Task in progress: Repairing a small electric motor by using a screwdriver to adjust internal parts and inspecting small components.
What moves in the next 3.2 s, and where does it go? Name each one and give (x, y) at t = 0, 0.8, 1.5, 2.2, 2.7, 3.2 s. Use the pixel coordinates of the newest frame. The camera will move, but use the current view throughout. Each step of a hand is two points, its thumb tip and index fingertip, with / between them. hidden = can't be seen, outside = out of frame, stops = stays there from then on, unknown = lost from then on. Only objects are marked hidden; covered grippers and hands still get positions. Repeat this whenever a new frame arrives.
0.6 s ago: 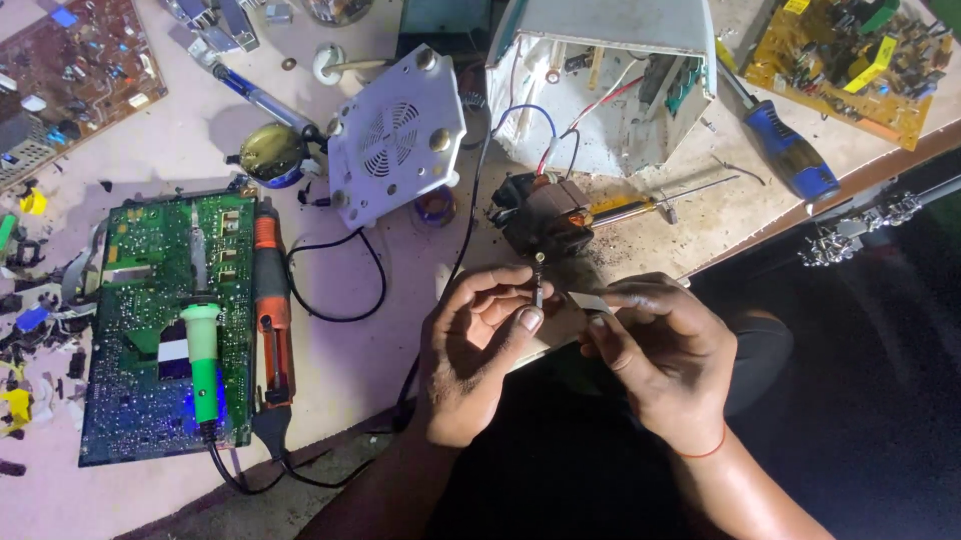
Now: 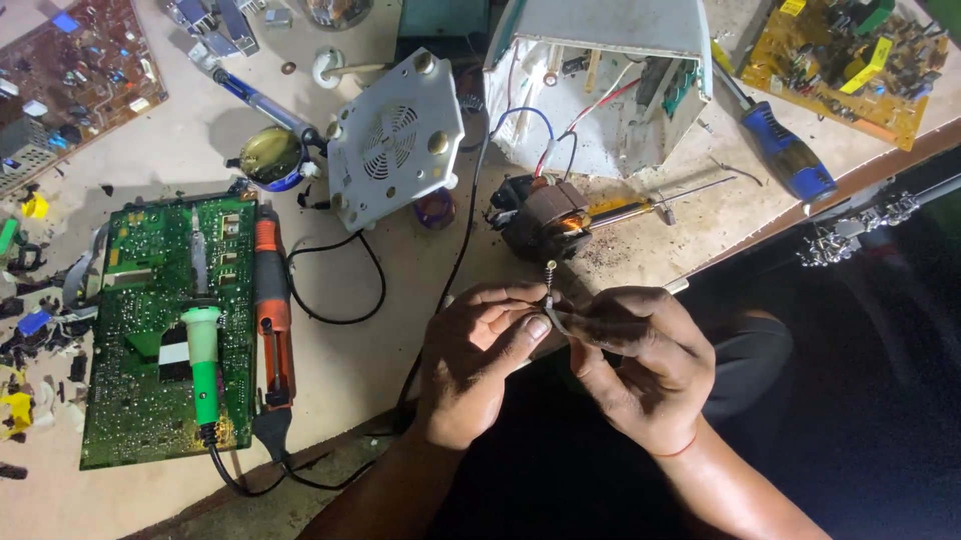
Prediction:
left hand: (545, 330)/(538, 294) (541, 323)/(530, 290) (541, 326)/(533, 303) (538, 318)/(530, 290) (543, 322)/(532, 298) (536, 314)/(515, 296)

